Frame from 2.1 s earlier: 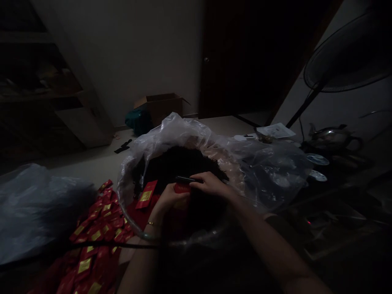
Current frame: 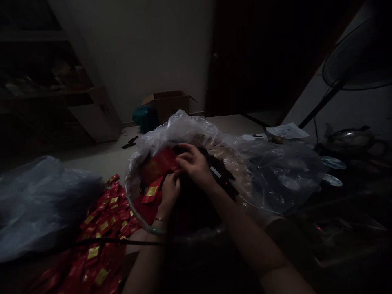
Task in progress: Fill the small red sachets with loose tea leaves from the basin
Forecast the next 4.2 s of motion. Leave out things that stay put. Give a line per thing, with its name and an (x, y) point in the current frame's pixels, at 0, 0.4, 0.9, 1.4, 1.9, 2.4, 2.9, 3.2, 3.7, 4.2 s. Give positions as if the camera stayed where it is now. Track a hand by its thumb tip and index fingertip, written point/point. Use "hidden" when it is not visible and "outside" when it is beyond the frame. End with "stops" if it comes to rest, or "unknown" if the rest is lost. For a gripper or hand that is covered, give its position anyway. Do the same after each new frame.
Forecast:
red sachet with gold label: (151, 191) (153, 185) (178, 178) (184, 176) (188, 181) (186, 184) (187, 184) (188, 184) (186, 185) (169, 178)
left hand: (177, 179)/(179, 174) (158, 184)/(157, 180) (182, 178)/(182, 179) (180, 180)/(180, 176) (187, 187)/(186, 172) (188, 186)/(187, 180) (187, 187)/(186, 178) (184, 189)/(187, 177) (184, 188)/(186, 183) (175, 181)/(169, 171)
right hand: (179, 157)/(182, 145) (180, 175)/(180, 172) (183, 174)/(181, 164) (187, 176)/(187, 176) (187, 178)/(187, 185) (184, 175)/(184, 187) (187, 175)/(181, 185) (188, 171)/(179, 183) (189, 169)/(181, 188) (179, 200)/(180, 169)

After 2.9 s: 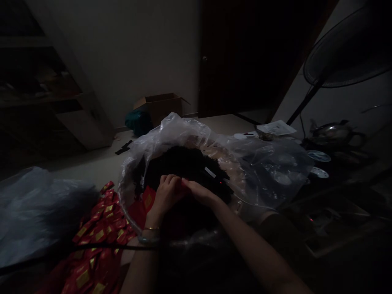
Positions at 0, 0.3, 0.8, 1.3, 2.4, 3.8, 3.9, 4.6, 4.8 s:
red sachet with gold label: (181, 187) (181, 187) (180, 188) (163, 183) (165, 184) stops
left hand: (183, 190)/(181, 181) (179, 192)/(182, 180) (180, 192)/(181, 186) (170, 185)/(163, 175) (172, 187)/(166, 176) (172, 183)/(166, 175) stops
right hand: (181, 178)/(176, 189) (182, 174)/(174, 187) (183, 172)/(176, 192) (175, 204)/(175, 173) (187, 189)/(182, 187) (201, 220)/(180, 191) (191, 211)/(176, 195) (192, 195)/(184, 189) (191, 185)/(187, 181)

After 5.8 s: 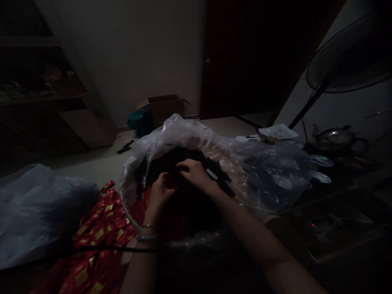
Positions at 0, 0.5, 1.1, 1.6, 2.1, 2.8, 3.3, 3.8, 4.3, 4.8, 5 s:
black handheld heat sealer: (221, 183) (221, 183) (221, 183) (221, 183) (221, 183) (221, 183) (221, 183) (221, 183) (221, 183) (210, 176) (200, 182)
red sachet with gold label: (171, 181) (173, 181) (174, 183) (179, 188) (181, 190) (183, 188) (182, 187) (180, 197) (180, 190) (185, 192) (187, 194)
left hand: (178, 185)/(171, 175) (179, 184)/(176, 172) (179, 185)/(177, 176) (181, 186)/(181, 177) (180, 182)/(178, 179) (185, 185)/(185, 182) (181, 186)/(181, 181) (179, 179)/(181, 181) (190, 187)/(185, 183) (194, 192)/(190, 187) (196, 194)/(193, 189)
right hand: (181, 171)/(175, 168) (176, 180)/(177, 180) (179, 178)/(175, 176) (180, 183)/(178, 178) (184, 188)/(185, 186) (183, 176)/(183, 178) (192, 163)/(190, 165) (182, 179)/(182, 179) (211, 180)/(213, 170) (206, 180)/(205, 172) (196, 187)/(194, 179)

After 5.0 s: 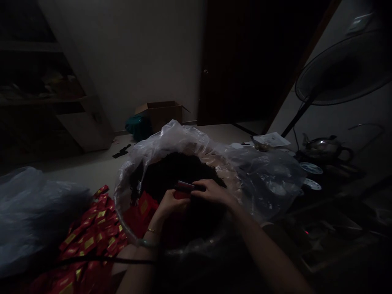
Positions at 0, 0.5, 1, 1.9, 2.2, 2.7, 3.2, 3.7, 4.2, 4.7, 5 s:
black handheld heat sealer: (195, 188) (193, 189) (191, 190) (195, 188) (192, 187) (192, 190) (219, 184) (220, 190) stops
left hand: (191, 200)/(189, 195) (191, 200)/(189, 195) (184, 187)/(184, 185) (189, 198)/(189, 190) (189, 198)/(188, 191) (190, 199)/(188, 192) (184, 186)/(183, 186) (181, 185)/(183, 192) (180, 186)/(181, 188) stops
right hand: (191, 193)/(190, 184) (190, 192)/(188, 186) (189, 194)/(186, 190) (188, 191)/(186, 186) (187, 190)/(184, 188) (186, 192)/(185, 189) (208, 182)/(211, 178) (182, 187)/(183, 189) (187, 184)/(188, 186) (188, 188)/(190, 188) (186, 187)/(190, 187)

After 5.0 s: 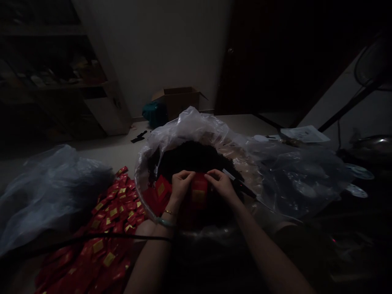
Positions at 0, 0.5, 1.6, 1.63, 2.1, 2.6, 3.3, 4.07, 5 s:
red sachet with gold label: (199, 191) (195, 163) hidden hidden hidden hidden hidden hidden hidden
red sachet with gold label: (161, 189) (161, 189) (190, 179) (192, 178) (196, 180) (198, 181) (204, 177) (202, 181) (196, 178)
left hand: (195, 173)/(196, 175) (187, 176)/(189, 173) (184, 173)/(186, 172) (186, 173)/(188, 172) (192, 174)/(193, 175) (194, 177)/(197, 176) (201, 184)/(201, 170) (198, 186)/(201, 173) (191, 184)/(195, 174)
right hand: (203, 175)/(206, 176) (204, 159)/(211, 151) (198, 175)/(200, 161) (198, 174)/(199, 160) (202, 173)/(200, 166) (203, 178)/(204, 180) (202, 176)/(199, 179) (206, 168)/(192, 178) unknown

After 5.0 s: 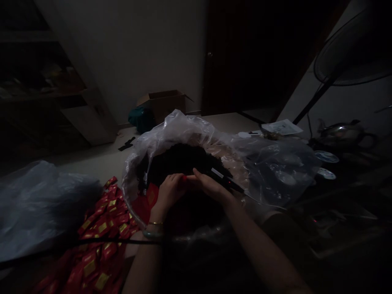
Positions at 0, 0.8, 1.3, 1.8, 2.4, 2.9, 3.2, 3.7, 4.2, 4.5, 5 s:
red sachet with gold label: (185, 181) (173, 177) (171, 177) (175, 178) (174, 177) (174, 177) (174, 177) (175, 177) (180, 179) (183, 184) (181, 189)
left hand: (181, 188)/(184, 177) (176, 181)/(172, 170) (174, 180)/(170, 170) (178, 182)/(176, 170) (178, 181)/(174, 169) (178, 180)/(172, 168) (177, 180)/(172, 168) (180, 179)/(173, 167) (184, 181)/(180, 173) (187, 182)/(185, 177) (180, 175)/(178, 174)

